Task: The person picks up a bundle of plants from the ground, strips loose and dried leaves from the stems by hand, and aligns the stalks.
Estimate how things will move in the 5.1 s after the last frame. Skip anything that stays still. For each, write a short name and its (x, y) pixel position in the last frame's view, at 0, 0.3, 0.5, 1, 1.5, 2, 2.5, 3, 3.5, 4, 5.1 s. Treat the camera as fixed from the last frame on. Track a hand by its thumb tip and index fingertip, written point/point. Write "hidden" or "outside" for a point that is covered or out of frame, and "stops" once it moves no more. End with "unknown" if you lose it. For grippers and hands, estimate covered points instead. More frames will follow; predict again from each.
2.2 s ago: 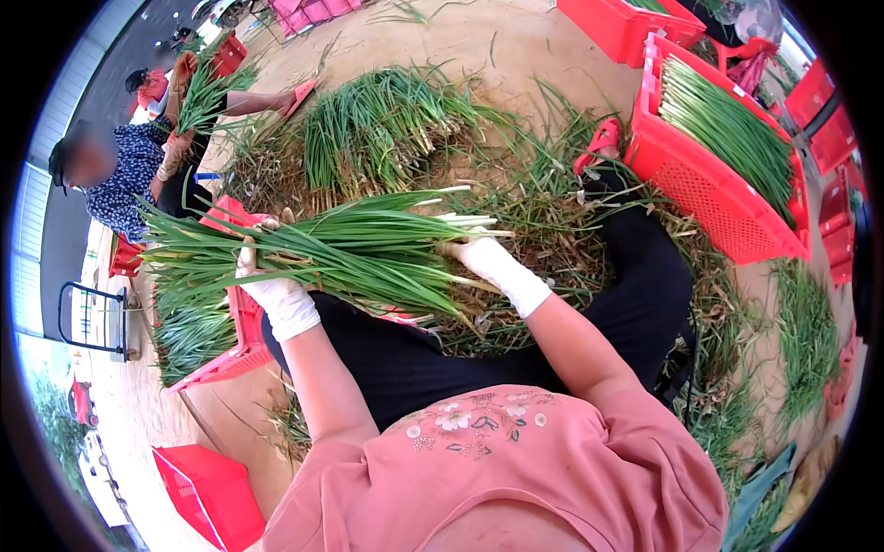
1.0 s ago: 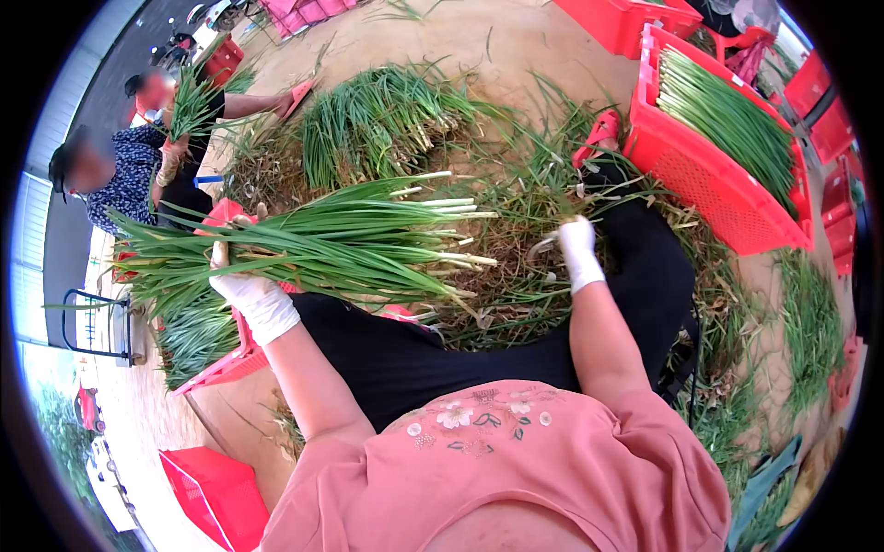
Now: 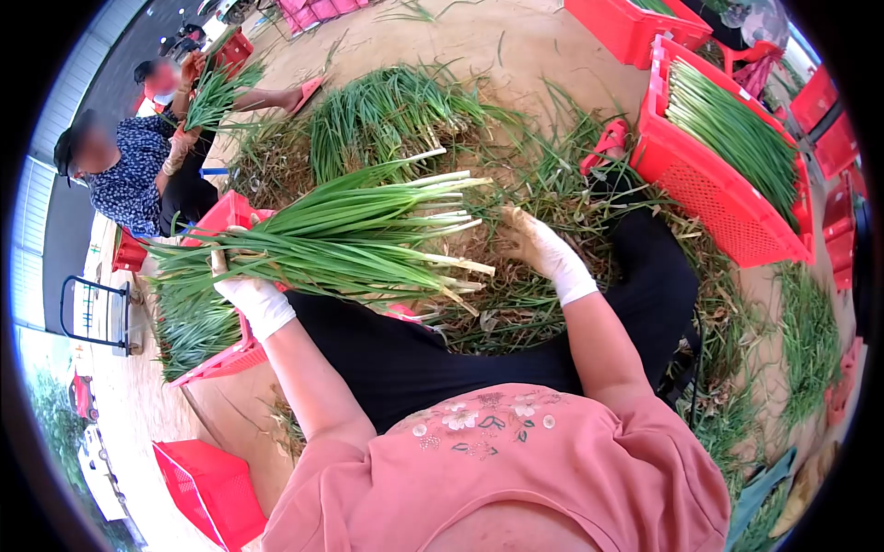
bundle of green onions: (320, 243) (342, 236) (346, 232) (306, 228) (329, 228) (318, 229) (334, 232) (318, 225) (322, 220) (307, 220) (407, 156)
left hand: (213, 248)/(224, 237) (250, 243)/(250, 233) (270, 239)/(266, 227) (245, 245)/(234, 234) (262, 227)/(262, 216) (250, 237)/(254, 227) (279, 228)/(274, 216) (260, 228)/(255, 218) (262, 228)/(259, 217) (254, 225)/(250, 216) (420, 115)/(410, 107)
right hand: (521, 216)/(503, 216) (498, 248)/(475, 258) (514, 228)/(505, 242) (524, 211)/(531, 197) (468, 210)/(459, 215) (549, 207)/(542, 206) (460, 229)/(457, 238) (610, 200)/(608, 204) (408, 254)/(406, 266) (530, 258)/(541, 242) (412, 221)/(406, 177)

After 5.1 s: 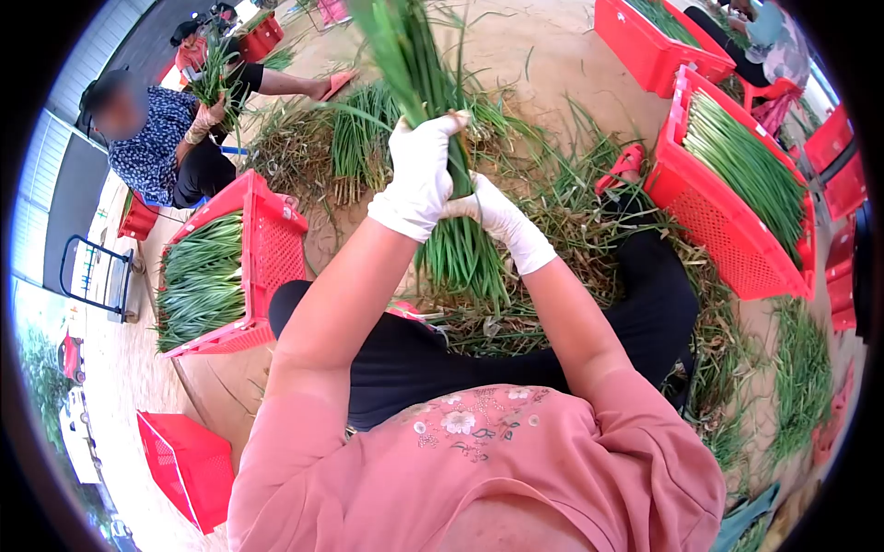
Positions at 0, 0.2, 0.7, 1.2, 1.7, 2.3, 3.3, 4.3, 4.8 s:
bundle of green onions: (439, 152) (483, 154) (404, 183) (320, 199) (309, 211) (319, 215) (316, 211) (333, 211) (311, 203)
left hand: (457, 114)/(448, 106) (507, 115)/(468, 66) (390, 137)/(400, 124) (278, 169)/(283, 165) (263, 190)/(267, 185) (265, 191)/(270, 188) (272, 195)/(280, 190) (293, 190)/(297, 182) (237, 194)/(246, 186)
right hand: (436, 214)/(434, 174) (479, 179)/(461, 167) (422, 210)/(418, 210) (483, 249)/(482, 247) (539, 252)/(546, 250) (454, 271)/(452, 275) (445, 245)/(455, 240) (494, 255)/(492, 248) (495, 233)/(494, 229)

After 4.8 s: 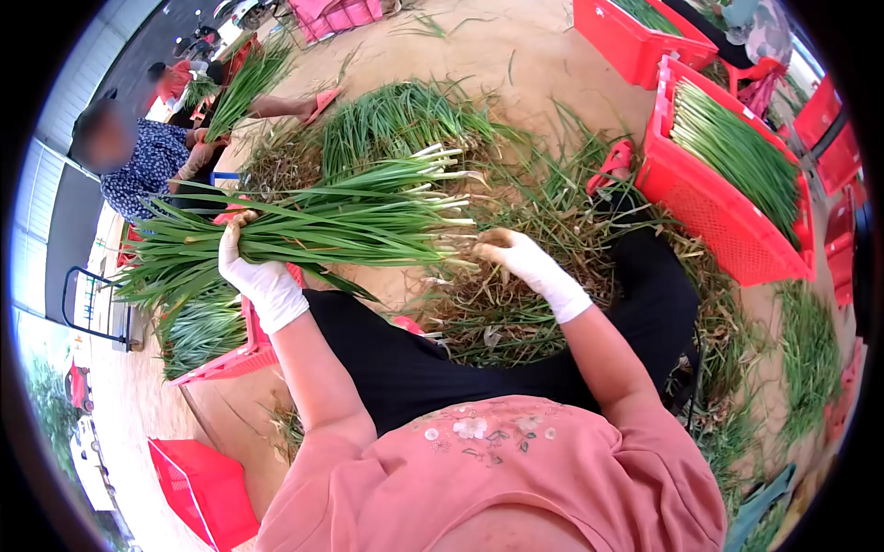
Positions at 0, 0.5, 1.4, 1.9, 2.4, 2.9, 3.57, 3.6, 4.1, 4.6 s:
bundle of green onions: (301, 232) (299, 243) (304, 244) (308, 243) (309, 247) (297, 253) (304, 259) (303, 258) (305, 247) (308, 251)
left hand: (228, 227)/(236, 219) (235, 237)/(242, 230) (243, 244)/(251, 238) (246, 242)/(256, 237) (257, 241)/(261, 234) (224, 261)/(231, 257) (228, 263)/(235, 258) (228, 264)/(235, 258) (232, 257)/(241, 251) (238, 255)/(248, 251)
right hand: (486, 246)/(485, 241) (544, 238)/(539, 244) (456, 255)/(458, 244) (446, 257)/(447, 245) (467, 251)/(464, 245) (584, 246)/(595, 237) (586, 211)/(589, 213) (586, 212)/(590, 212) (457, 253)/(451, 232) (438, 262)/(427, 233)

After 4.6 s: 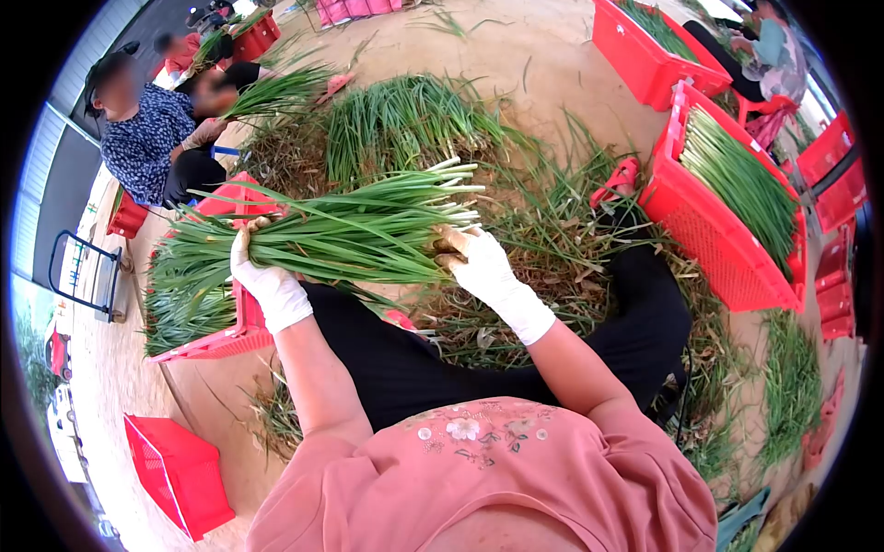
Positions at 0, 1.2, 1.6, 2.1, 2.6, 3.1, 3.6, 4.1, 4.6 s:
bundle of green onions: (315, 235) (317, 231) (316, 240) (313, 237) (310, 232) (297, 234) (302, 232) (300, 234) (308, 231)
left hand: (240, 232)/(250, 229) (229, 233)/(237, 228) (240, 231)/(251, 222) (238, 229)/(244, 224) (241, 229)/(244, 227) (232, 238)/(234, 233) (240, 233)/(242, 229) (248, 228)/(250, 227) (256, 223)/(257, 218)
right hand: (446, 259)/(439, 229) (458, 265)/(456, 249) (456, 268)/(453, 266) (529, 241)/(524, 257) (434, 248)/(429, 252) (467, 292)/(466, 291) (502, 253)/(498, 250) (472, 238)/(472, 236) (445, 246)/(446, 242)

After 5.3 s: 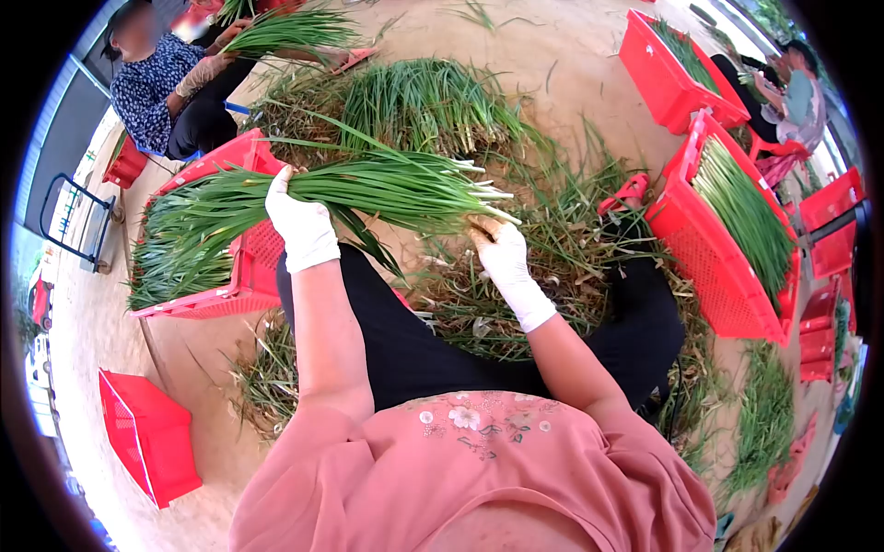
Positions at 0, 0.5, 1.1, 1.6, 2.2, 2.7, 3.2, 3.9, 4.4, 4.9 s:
bundle of green onions: (338, 189) (334, 193) (325, 178) (322, 137) (350, 149) (361, 127) (352, 103) (383, 157) (386, 185) (399, 195)
left hand: (307, 186)/(291, 166) (307, 188)/(293, 165) (272, 158)/(269, 147) (269, 127)/(255, 101) (308, 119)/(305, 102) (317, 77)/(321, 70) (299, 92)/(287, 55) (299, 125)/(303, 120) (297, 163)/(299, 155) (298, 175)/(310, 173)
right hand: (472, 233)/(474, 220) (451, 246)/(458, 236) (555, 303)/(558, 294) (483, 203)/(491, 191) (486, 225)/(480, 210) (491, 293)/(500, 288) (493, 232)/(485, 234) (498, 282)/(491, 278) (529, 233)/(529, 225) (550, 225)/(538, 226)

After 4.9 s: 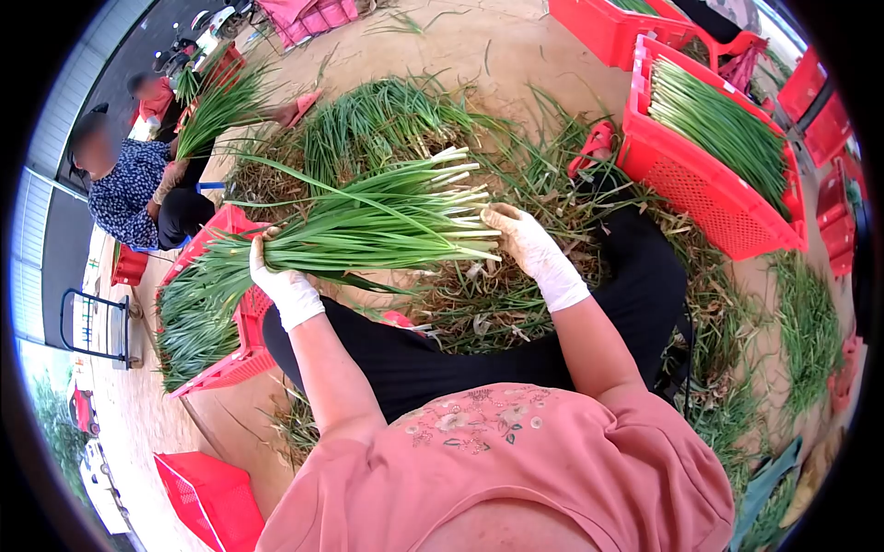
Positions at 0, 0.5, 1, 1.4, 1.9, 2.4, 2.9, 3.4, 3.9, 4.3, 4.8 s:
bundle of green onions: (338, 232) (344, 237) (346, 245) (346, 246) (324, 248) (325, 252) (313, 256) (329, 253) (329, 250) (331, 251) (318, 168)
left hand: (255, 241)/(264, 236) (264, 242)/(270, 233) (268, 247)/(274, 237) (265, 247)/(275, 235) (239, 263)/(247, 247) (250, 260)/(259, 246) (235, 275)/(239, 259) (249, 264)/(252, 250) (242, 271)/(252, 253) (247, 271)/(255, 256) (304, 144)/(316, 135)
right hand: (491, 211)/(484, 215) (480, 224)/(475, 216) (463, 251)/(454, 239) (461, 249)/(456, 242) (528, 206)/(535, 200) (451, 250)/(449, 249) (500, 224)/(502, 213) (468, 238)/(460, 234) (489, 209)/(490, 207) (498, 210)/(494, 224) (417, 243)/(406, 169)

